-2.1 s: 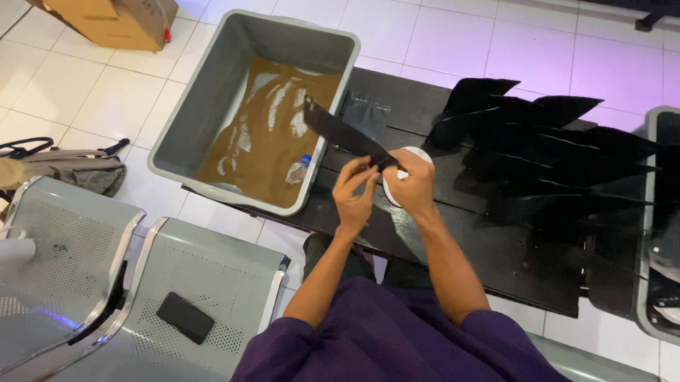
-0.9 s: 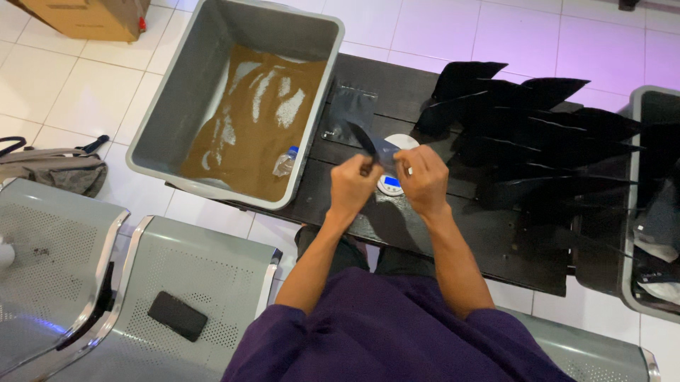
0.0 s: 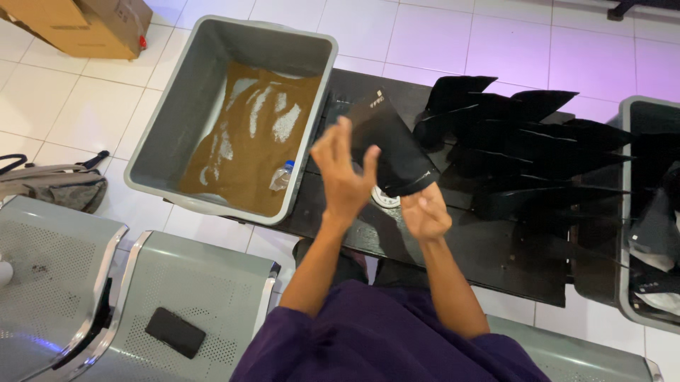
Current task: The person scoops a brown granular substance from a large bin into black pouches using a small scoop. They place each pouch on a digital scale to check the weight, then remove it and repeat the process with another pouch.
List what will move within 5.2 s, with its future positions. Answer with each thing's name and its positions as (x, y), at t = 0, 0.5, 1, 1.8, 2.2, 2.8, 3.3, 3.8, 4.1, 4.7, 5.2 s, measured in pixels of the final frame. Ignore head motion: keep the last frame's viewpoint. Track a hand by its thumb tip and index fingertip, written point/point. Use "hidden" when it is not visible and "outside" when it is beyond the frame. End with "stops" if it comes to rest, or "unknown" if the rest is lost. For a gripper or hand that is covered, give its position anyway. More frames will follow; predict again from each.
black pouch: (391, 146) (391, 154) (402, 162) (410, 179) (408, 167) (350, 148) (183, 140) (172, 139) (173, 136) (173, 140) (180, 135)
clear plastic bottle scoop with blue cap: (280, 177) (280, 177) (280, 177) (280, 177) (280, 177) (280, 177) (280, 177) (262, 173) (250, 96) (251, 147) (273, 182)
left hand: (377, 148)/(358, 125) (373, 133)/(350, 116) (368, 139)/(353, 137) (355, 154)/(361, 162) (359, 156)/(351, 160) (359, 194)/(344, 117) (215, 143)/(154, 129) (196, 135)/(145, 133) (200, 135)/(144, 129) (200, 139)/(139, 130) (207, 138)/(145, 123)
right hand: (418, 199)/(413, 156) (415, 204)/(417, 167) (424, 197)/(417, 181) (425, 217)/(428, 213) (437, 208)/(435, 197) (353, 184)/(378, 179) (290, 136)/(281, 131) (282, 175)/(280, 163) (264, 100)/(263, 89) (259, 142)/(244, 147) (288, 186)/(287, 188)

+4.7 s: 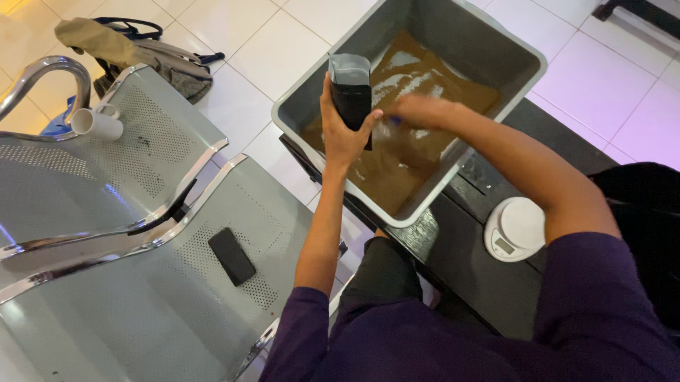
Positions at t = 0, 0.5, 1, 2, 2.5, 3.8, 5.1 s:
black pouch: (352, 98) (363, 96) (371, 92) (399, 113) (384, 109) (391, 112) (386, 105)
clear plastic bottle scoop with blue cap: (394, 127) (395, 171) (415, 153) (421, 96) (437, 102) (428, 84) (397, 176)
left hand: (378, 109)/(326, 73) (387, 112)/(337, 70) (393, 119)/(348, 71) (403, 146)/(390, 95) (399, 136)/(374, 84) (401, 139)/(384, 93) (400, 132)/(374, 85)
right hand: (401, 125)/(384, 123) (405, 181)/(401, 181) (421, 146)/(418, 149) (438, 89)/(442, 78) (443, 85)/(451, 81) (450, 61)/(440, 66) (404, 179)/(395, 180)

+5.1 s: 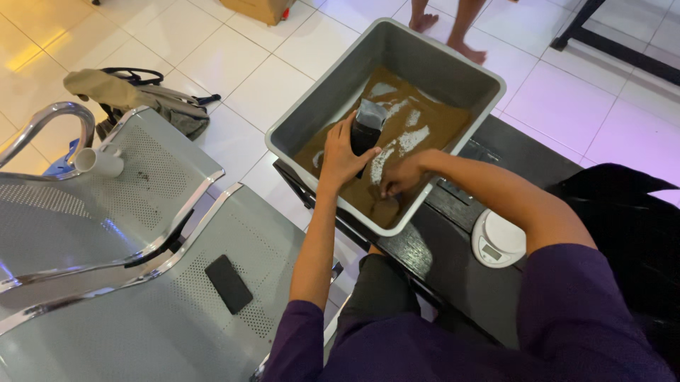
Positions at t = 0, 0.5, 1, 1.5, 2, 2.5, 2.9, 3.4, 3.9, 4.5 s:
black pouch: (367, 128) (370, 132) (372, 135) (374, 134) (375, 140) (373, 138) (373, 139) (372, 138) (362, 127) (364, 129)
clear plastic bottle scoop with blue cap: (382, 193) (425, 114) (386, 116) (433, 102) (427, 106) (421, 110) (416, 112) (409, 143) (387, 196) (421, 131)
left hand: (381, 152)/(355, 112) (383, 155)/(360, 114) (383, 158)/(365, 119) (383, 157)/(365, 119) (385, 165)/(368, 123) (384, 164)/(366, 121) (383, 164)/(366, 121) (381, 163)/(364, 121) (377, 147)/(350, 110) (375, 153)/(352, 114)
right hand: (390, 196)/(382, 198) (441, 104)/(433, 109) (396, 110)/(394, 103) (444, 106)/(438, 97) (447, 130)/(449, 126) (448, 119)/(447, 114) (431, 125)/(433, 117) (421, 154)/(416, 140) (385, 200)/(382, 198) (427, 123)/(428, 135)

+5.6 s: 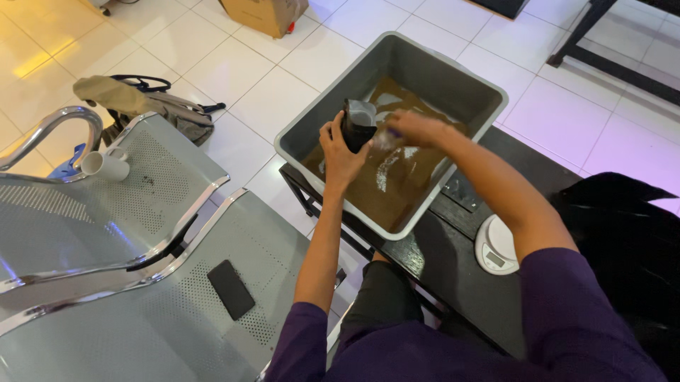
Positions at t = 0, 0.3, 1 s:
clear plastic bottle scoop with blue cap: (385, 138) (378, 195) (414, 142)
right hand: (401, 144)/(391, 131) (388, 195)/(379, 188) (425, 140)/(418, 147)

